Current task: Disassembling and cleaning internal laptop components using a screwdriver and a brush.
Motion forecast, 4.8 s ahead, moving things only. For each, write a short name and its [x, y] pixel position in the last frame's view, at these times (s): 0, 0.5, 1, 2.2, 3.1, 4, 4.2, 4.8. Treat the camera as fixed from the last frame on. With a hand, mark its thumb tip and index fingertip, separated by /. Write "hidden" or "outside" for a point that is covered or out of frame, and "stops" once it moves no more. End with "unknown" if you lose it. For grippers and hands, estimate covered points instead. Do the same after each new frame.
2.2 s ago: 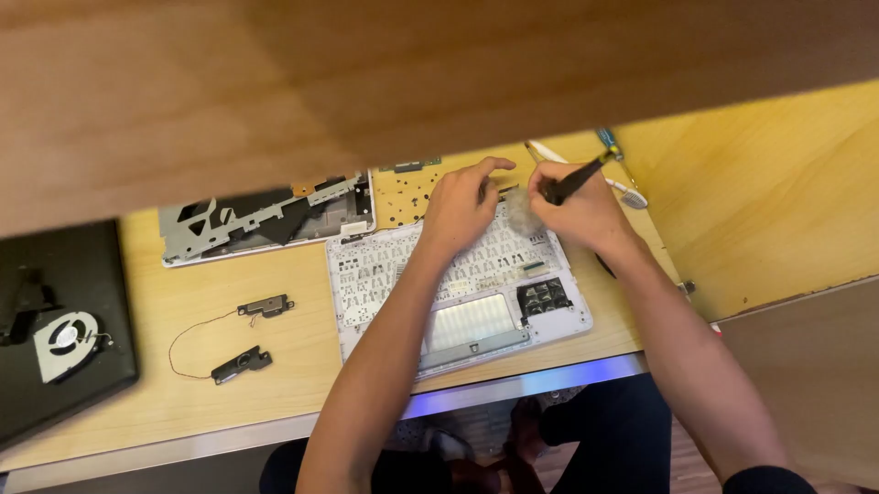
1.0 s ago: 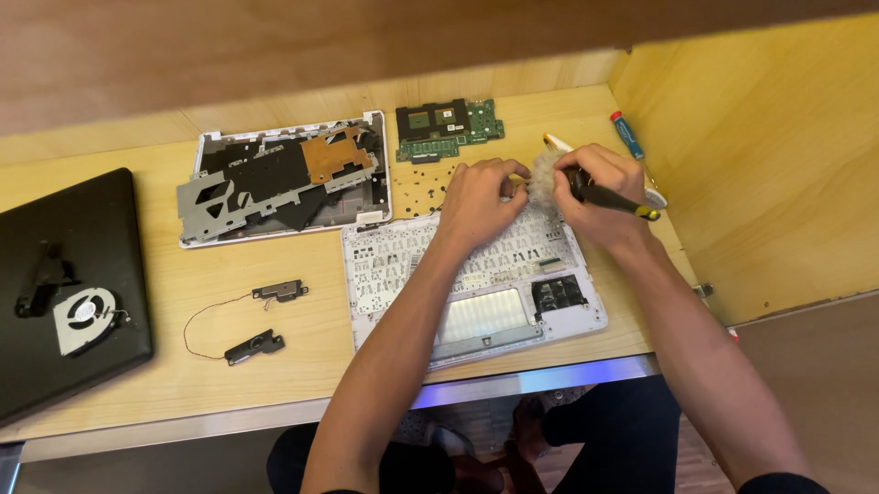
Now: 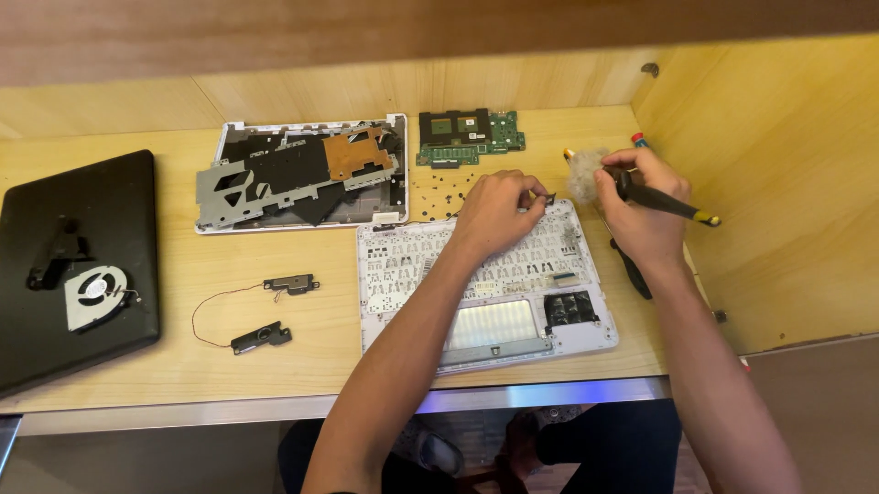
black-handled paint brush: [635, 192] [603, 206] [618, 204] [627, 200] [607, 208] [616, 214] stops
right hand: [606, 173]/[605, 165] [573, 204]/[576, 197] [585, 192]/[586, 187] [585, 206]/[587, 205] [576, 211]/[579, 213] [573, 230]/[570, 224] [573, 215]/[571, 205] [576, 210]/[579, 204]

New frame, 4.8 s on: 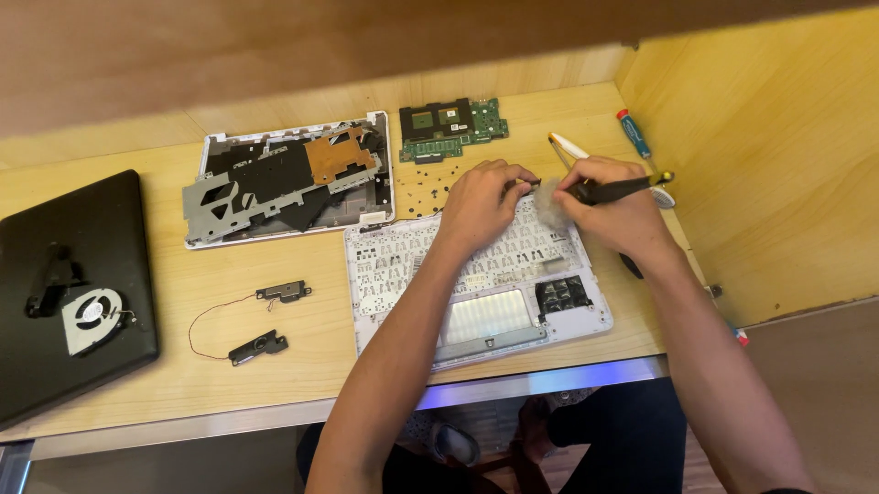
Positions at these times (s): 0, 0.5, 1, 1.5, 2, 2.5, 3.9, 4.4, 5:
black-handled paint brush: [599, 192] [608, 279] [648, 294] [610, 300] [634, 298] [564, 330] [623, 208] [581, 173] [601, 266]
right hand: [560, 196]/[562, 190] [575, 261]/[577, 266] [602, 307]/[616, 327] [589, 283]/[600, 303] [616, 270]/[624, 287] [527, 316]/[533, 325] [588, 201]/[593, 177] [559, 178]/[554, 168] [585, 261]/[596, 261]

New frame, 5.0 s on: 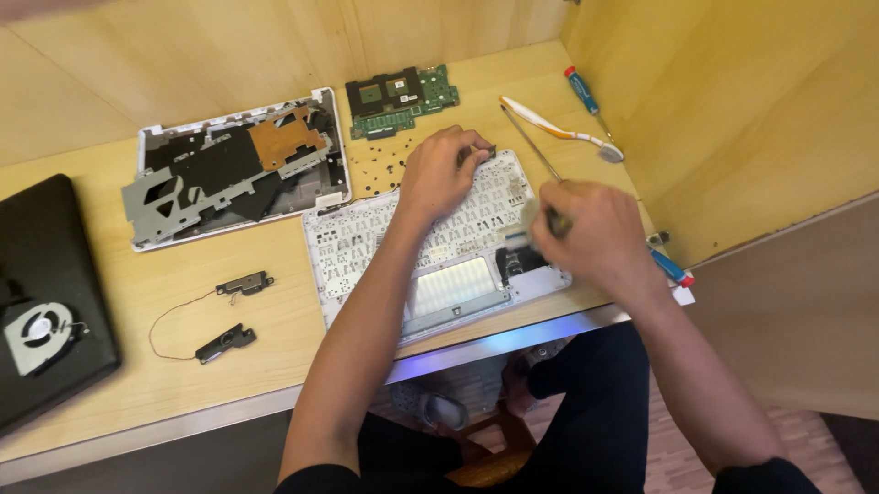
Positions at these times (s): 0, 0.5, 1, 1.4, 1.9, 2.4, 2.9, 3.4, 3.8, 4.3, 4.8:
black-handled paint brush: [554, 222] [623, 318] [589, 248] [504, 114] [531, 161] [549, 143] [579, 103] [559, 121] [564, 114] [558, 115] [554, 108]
left hand: [486, 155]/[489, 153] [487, 158]/[493, 157] [486, 156]/[492, 155] [483, 156]/[489, 157] [485, 157]/[492, 155] [489, 155]/[493, 147] [485, 153]/[491, 152] [481, 152]/[486, 150] [478, 148]/[486, 142] [436, 128]/[461, 115] [444, 135]/[469, 126]
right hand: [538, 219]/[549, 218] [557, 292]/[560, 300] [557, 253]/[561, 261] [506, 148]/[517, 143] [508, 179]/[506, 182] [531, 153]/[533, 157] [571, 100]/[573, 59] [568, 116]/[568, 111] [559, 134]/[567, 112] [562, 131]/[552, 110] [570, 128]/[551, 104]

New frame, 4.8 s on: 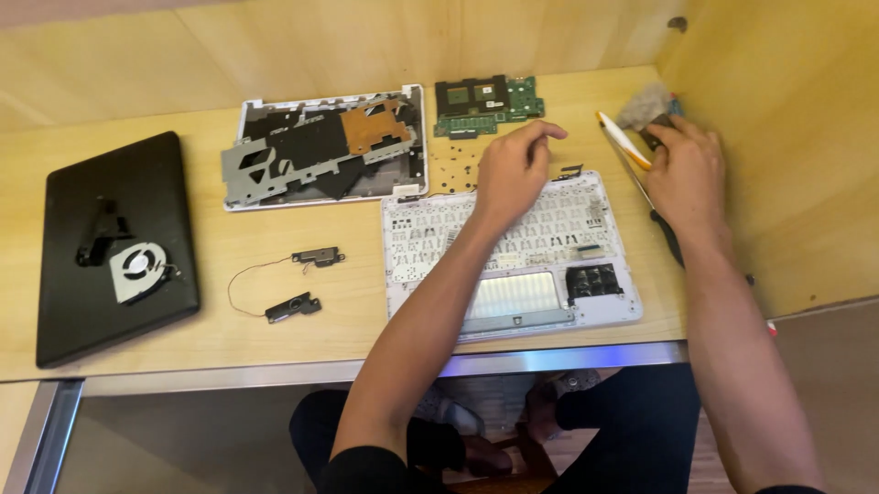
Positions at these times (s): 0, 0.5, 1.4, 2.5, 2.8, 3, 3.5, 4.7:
left hand: [540, 142]/[567, 136] [549, 153]/[575, 154] [560, 156]/[581, 151] [582, 177]/[587, 157] [574, 185]/[583, 166] [572, 186]/[581, 166] [569, 164]/[587, 151] [445, 152]/[457, 147]
right hand: [667, 152]/[649, 126] [640, 156]/[645, 127] [634, 156]/[645, 132] [637, 157]/[646, 133] [636, 157]/[646, 133] [635, 160]/[643, 135] [687, 128]/[682, 126] [665, 134]/[655, 137]

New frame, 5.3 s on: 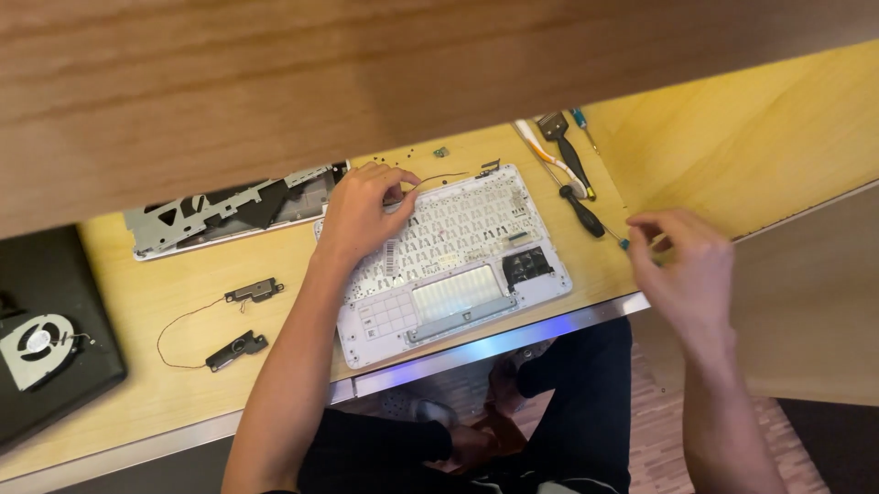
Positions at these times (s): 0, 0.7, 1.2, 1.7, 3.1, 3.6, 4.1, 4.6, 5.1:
orange and white toothbrush: [549, 158] [536, 150] [574, 240] [542, 321] [584, 307] [577, 315] [569, 303] [505, 321] [400, 361]
left hand: [413, 193]/[417, 188] [418, 214]/[420, 196] [426, 208]/[423, 193] [457, 262]/[467, 219] [456, 254]/[453, 238] [458, 254]/[457, 236] [451, 275]/[454, 240] [447, 275]/[450, 242] [452, 275]/[458, 242]
right hand: [635, 229]/[627, 224] [561, 154]/[557, 147] [597, 214]/[568, 219] [575, 367]/[555, 326] [590, 345]/[599, 355] [583, 349]/[590, 352] [602, 306]/[601, 306] [536, 318]/[534, 313] [438, 377]/[427, 352]

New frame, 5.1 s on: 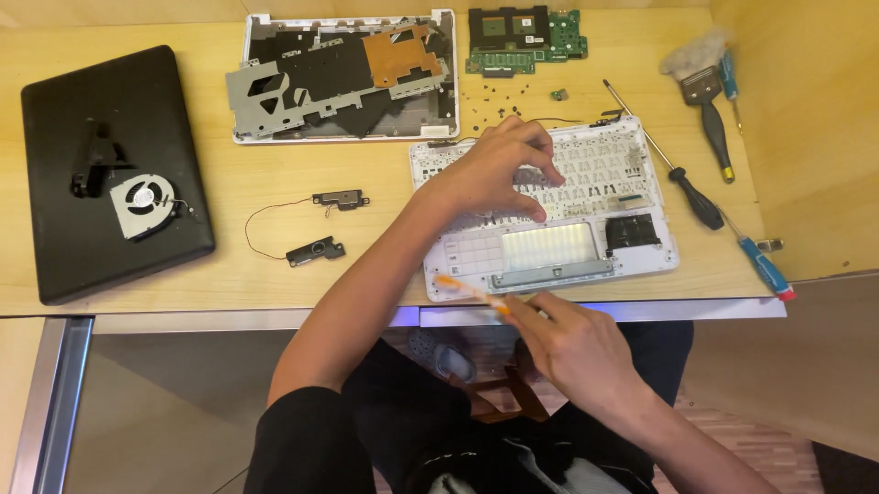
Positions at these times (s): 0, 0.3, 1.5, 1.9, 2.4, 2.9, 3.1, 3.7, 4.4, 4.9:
orange and white toothbrush: [481, 295] [474, 294] [469, 325] [758, 188] [690, 99] stops
black heat shield plate: [508, 27] [508, 27] [508, 27] [508, 27] [508, 27] [508, 27] [508, 27] [508, 27] [528, 26] [594, 116]
left hand: [545, 224]/[560, 190] [545, 225]/[559, 190] [548, 223]/[561, 189] [557, 207]/[562, 182] [510, 102]/[527, 96] [484, 81]/[500, 76] [484, 86]/[500, 79] [504, 54]/[515, 31] [538, 72]/[490, 32] [563, 116]/[554, 126]
right hand: [511, 321]/[505, 295] [493, 321]/[499, 299] [503, 374]/[496, 343] [773, 233]/[772, 194] [708, 128]/[700, 107] [744, 126]/[732, 124] [704, 137]/[689, 137] [738, 128]/[728, 124] [724, 133]/[717, 135] [735, 132]/[726, 137]

